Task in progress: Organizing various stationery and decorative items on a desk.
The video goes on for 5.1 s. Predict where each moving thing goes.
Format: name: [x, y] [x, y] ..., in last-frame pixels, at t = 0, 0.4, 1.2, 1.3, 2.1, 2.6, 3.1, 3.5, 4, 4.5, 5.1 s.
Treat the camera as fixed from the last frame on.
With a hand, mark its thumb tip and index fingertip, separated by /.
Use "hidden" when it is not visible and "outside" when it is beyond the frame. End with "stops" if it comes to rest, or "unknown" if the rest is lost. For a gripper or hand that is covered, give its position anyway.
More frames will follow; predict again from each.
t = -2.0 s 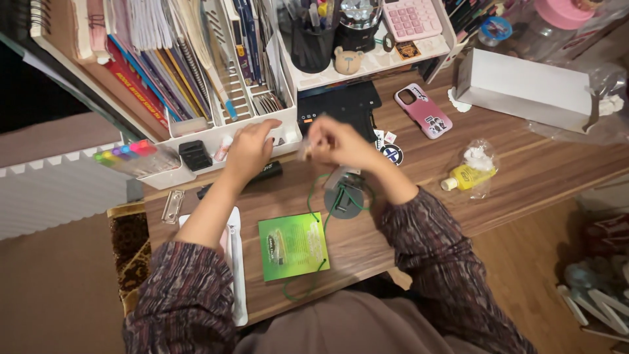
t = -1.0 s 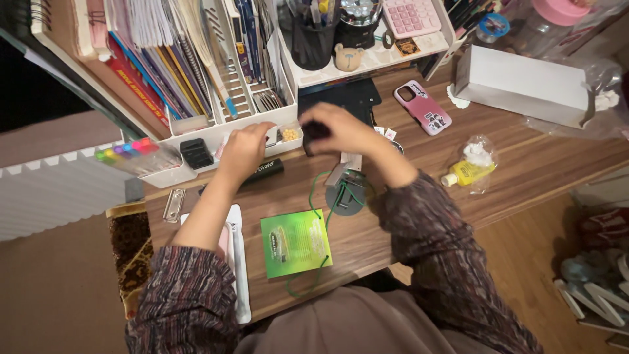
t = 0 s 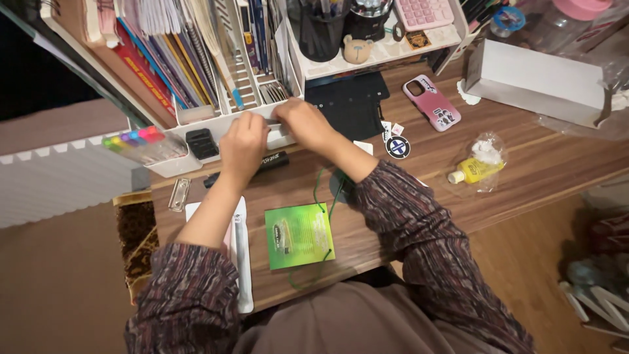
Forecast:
green booklet with cord: [299, 236] [299, 236] [299, 236] [299, 236] [299, 238] [316, 200] [392, 199] [366, 229] [315, 195] [257, 194] [267, 222]
left hand: [268, 128]/[262, 128] [267, 127]/[257, 109] [217, 135]/[211, 120] [205, 175]/[192, 158] [287, 269]/[268, 254] [292, 229]/[291, 221] [357, 256]/[359, 252] [350, 241]/[355, 228] [290, 216]/[276, 208] [237, 219]/[232, 197] [225, 225]/[192, 209]
right hand: [285, 119]/[278, 115] [280, 122]/[275, 120] [282, 127]/[270, 124] [275, 134]/[263, 125] [293, 233]/[287, 202] [339, 210]/[344, 180] [407, 213]/[388, 198] [374, 231]/[370, 207] [319, 220]/[325, 210] [359, 233]/[349, 224] [493, 220]/[483, 225]

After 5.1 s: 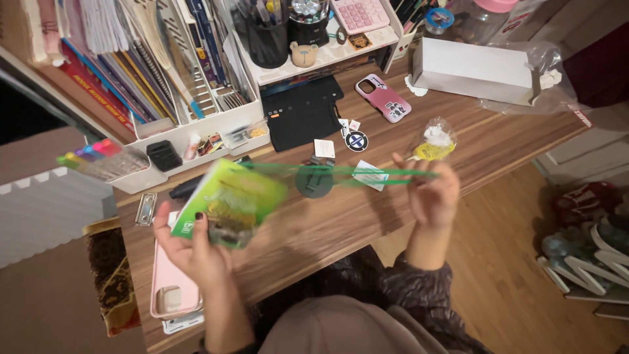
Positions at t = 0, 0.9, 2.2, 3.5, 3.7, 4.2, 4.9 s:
green booklet with cord: [230, 204] [292, 274] [210, 209] [240, 199] [246, 211] [218, 214] [231, 206]
left hand: [195, 218]/[162, 207] [292, 246]/[306, 236] [193, 221]/[182, 205] [234, 213]/[211, 211] [237, 226]/[211, 223] [199, 233]/[180, 225] [211, 209]/[219, 191]
right hand: [437, 180]/[430, 187] [402, 70]/[396, 86] [343, 207]/[318, 189] [306, 255]/[295, 250] [316, 210]/[314, 178] [292, 226]/[295, 181] [312, 257]/[317, 197]

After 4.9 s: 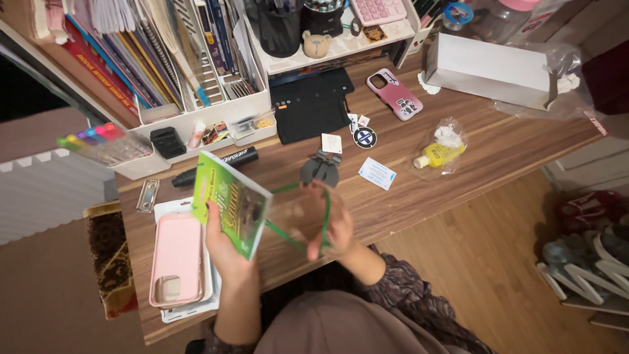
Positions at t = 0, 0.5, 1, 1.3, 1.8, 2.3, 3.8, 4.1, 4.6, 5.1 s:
green booklet with cord: [231, 204] [209, 205] [212, 214] [195, 212] [238, 220] [274, 226] [187, 44] [176, 12] [184, 25] [181, 23]
stack of pale pink phone cases with white packaging: [181, 261] [181, 261] [181, 261] [181, 261] [181, 261] [181, 261] [181, 261] [181, 261] [181, 261] [177, 244]
left hand: [209, 204]/[219, 184] [187, 215]/[181, 201] [189, 229]/[175, 216] [176, 224]/[158, 220] [225, 233]/[201, 237] [267, 232]/[261, 220] [146, 247]/[109, 234] [178, 223]/[152, 200] [198, 250]/[146, 231] [184, 246]/[147, 239]
right hand: [312, 259]/[320, 198] [329, 266]/[311, 270] [346, 192]/[328, 196] [340, 224]/[329, 234] [297, 234]/[279, 168] [312, 205]/[306, 197] [202, 75]/[193, 61] [197, 55]/[190, 25] [183, 77]/[202, 42] [223, 252]/[218, 232]

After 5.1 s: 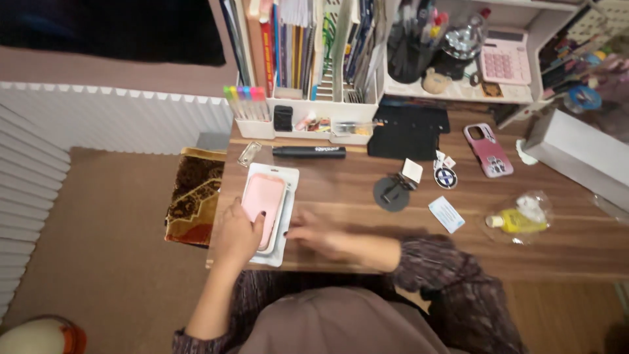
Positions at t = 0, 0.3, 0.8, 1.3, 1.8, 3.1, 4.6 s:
stack of pale pink phone cases with white packaging: [266, 211] [272, 226] [299, 136] [360, 26] [351, 31] [362, 5] [339, 34]
left hand: [262, 215]/[235, 197] [267, 227]/[257, 211] [299, 161]/[263, 127] [348, 53]/[323, 30] [342, 61]/[322, 35] [360, 66]/[338, 39] [336, 85]/[328, 84]
right hand: [288, 235]/[287, 216] [277, 231]/[273, 223] [315, 169]/[321, 134] [410, 185]/[424, 156] [423, 180]/[440, 157] [344, 25]/[373, 16] [346, 44]/[345, 35]

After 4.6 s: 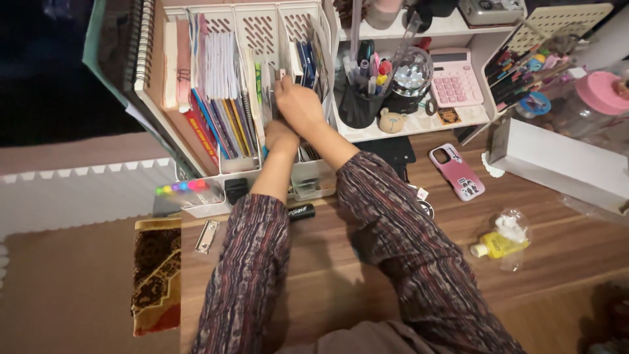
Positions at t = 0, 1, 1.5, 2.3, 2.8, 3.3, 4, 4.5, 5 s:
stack of pale pink phone cases with white packaging: [277, 84] [277, 92] [272, 91] [281, 96] stops
blue and white printed card: [441, 260] [441, 260] [441, 260] [429, 248] [430, 246] [423, 211] [331, 247] stops
small white square card: [387, 215] [387, 215] [387, 215] [387, 215] [392, 204] [366, 193] hidden hidden hidden
round black and white emblem sticker: [427, 209] [427, 209] [427, 209] [427, 209] [427, 209] [427, 209] [427, 209] [423, 212] [411, 207]
left hand: [287, 127]/[279, 127] [282, 118]/[280, 124] [284, 105]/[282, 101] [383, 193]/[377, 195] [391, 209]/[378, 198] [361, 196]/[355, 195] [307, 172]/[309, 166] [318, 172]/[322, 166] [306, 181]/[311, 172]
right hand: [286, 96]/[283, 87] [334, 312]/[322, 302] [363, 297]/[361, 289] [427, 261]/[436, 236] [431, 263]/[437, 248] [435, 217]/[426, 213] [374, 204]/[367, 191] [426, 199]/[426, 188] [420, 205]/[420, 200]

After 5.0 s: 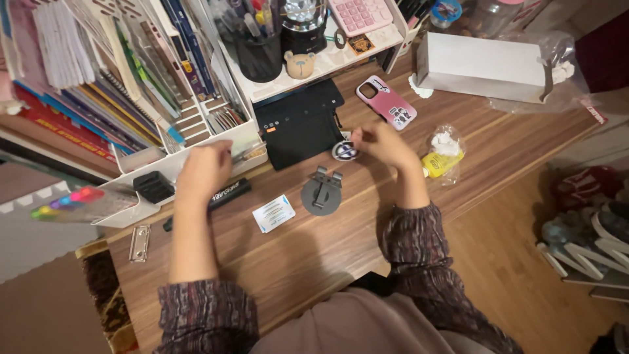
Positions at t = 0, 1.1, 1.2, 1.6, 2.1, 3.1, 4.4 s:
round black and white emblem sticker: [345, 150] [242, 149] [240, 151] [240, 150] [200, 159] [230, 159] [230, 159]
small pink bottle with white cap: [184, 172] [184, 172] [184, 172] hidden hidden [167, 176] [166, 182]
left hand: [227, 154]/[231, 143] [163, 165]/[160, 158] [166, 171]/[165, 165] [184, 169]/[179, 170] [163, 177]/[163, 179] [221, 179]/[213, 162] [220, 177]/[221, 168]
right hand: [355, 146]/[354, 141] [252, 147]/[248, 142] [252, 147]/[248, 143] [253, 143]/[249, 142] [217, 154]/[215, 148] [250, 130]/[243, 121] [353, 148]/[358, 141]

